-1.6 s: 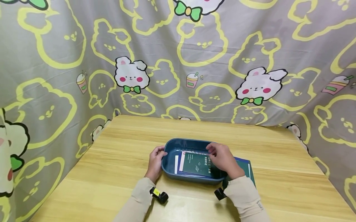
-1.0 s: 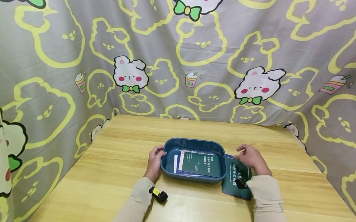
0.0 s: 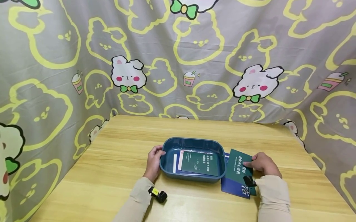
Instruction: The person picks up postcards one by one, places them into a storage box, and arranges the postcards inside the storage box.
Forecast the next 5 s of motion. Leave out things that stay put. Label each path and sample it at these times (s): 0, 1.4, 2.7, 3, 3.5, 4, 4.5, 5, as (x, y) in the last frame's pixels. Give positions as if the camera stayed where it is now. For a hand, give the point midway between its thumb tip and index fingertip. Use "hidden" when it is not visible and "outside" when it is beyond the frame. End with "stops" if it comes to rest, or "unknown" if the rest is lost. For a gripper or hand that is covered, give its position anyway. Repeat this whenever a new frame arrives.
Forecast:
green postcard with white text: (240, 168) (245, 157) (242, 147) (241, 146) (238, 144) (234, 142) (229, 141) (223, 142)
right hand: (251, 165) (257, 155) (255, 146) (254, 143) (250, 142) (247, 139) (242, 138) (236, 138)

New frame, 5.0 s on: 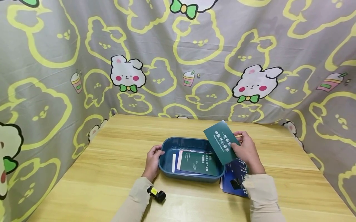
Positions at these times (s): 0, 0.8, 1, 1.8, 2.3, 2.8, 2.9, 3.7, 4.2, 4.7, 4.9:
green postcard with white text: (222, 142) (211, 146) (208, 148) (198, 158) (198, 161) stops
right hand: (235, 138) (222, 142) (218, 143) (206, 151) (202, 154) (200, 158) (200, 158) (201, 158) (216, 144) (238, 160) (241, 167)

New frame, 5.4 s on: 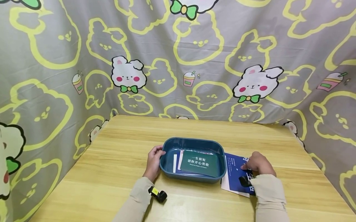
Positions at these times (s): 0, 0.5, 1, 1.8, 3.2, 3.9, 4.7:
blue postcard with large white characters: (240, 174) (243, 165) (244, 158) (244, 149) (230, 137) (213, 142) (201, 152)
right hand: (249, 166) (250, 154) (254, 151) (253, 142) (243, 131) (225, 138) (212, 146)

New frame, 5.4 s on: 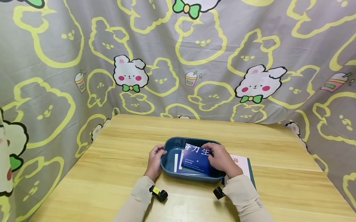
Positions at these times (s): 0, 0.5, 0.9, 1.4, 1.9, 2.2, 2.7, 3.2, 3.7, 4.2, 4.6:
right hand: (206, 153) (204, 155) (204, 158) (204, 159) (204, 160) (204, 159) (210, 149) (236, 148) (247, 166) (250, 165) (255, 157)

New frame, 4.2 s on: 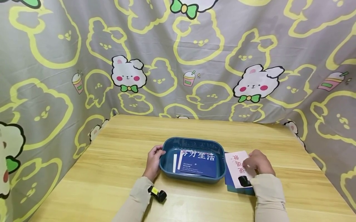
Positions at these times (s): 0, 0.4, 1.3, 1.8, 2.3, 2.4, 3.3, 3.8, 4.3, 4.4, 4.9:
pink postcard with red characters: (240, 169) (242, 165) (245, 157) (244, 153) (243, 150) (242, 149) (234, 145) (230, 143) (224, 142) (221, 142) (212, 145)
right hand: (249, 164) (253, 156) (255, 148) (254, 144) (253, 141) (253, 140) (245, 135) (241, 133) (235, 131) (233, 131) (221, 135)

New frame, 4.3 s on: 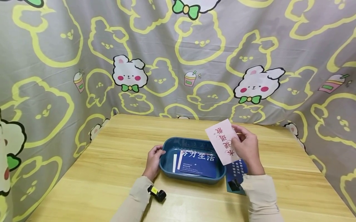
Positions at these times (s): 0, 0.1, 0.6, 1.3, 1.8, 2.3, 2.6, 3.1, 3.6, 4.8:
pink postcard with red characters: (224, 142) (221, 142) (212, 145) (202, 153) (200, 159) (198, 162) stops
right hand: (235, 132) (233, 132) (222, 135) (209, 146) (202, 153) (203, 161) (201, 163) (200, 161) (204, 151) (245, 164)

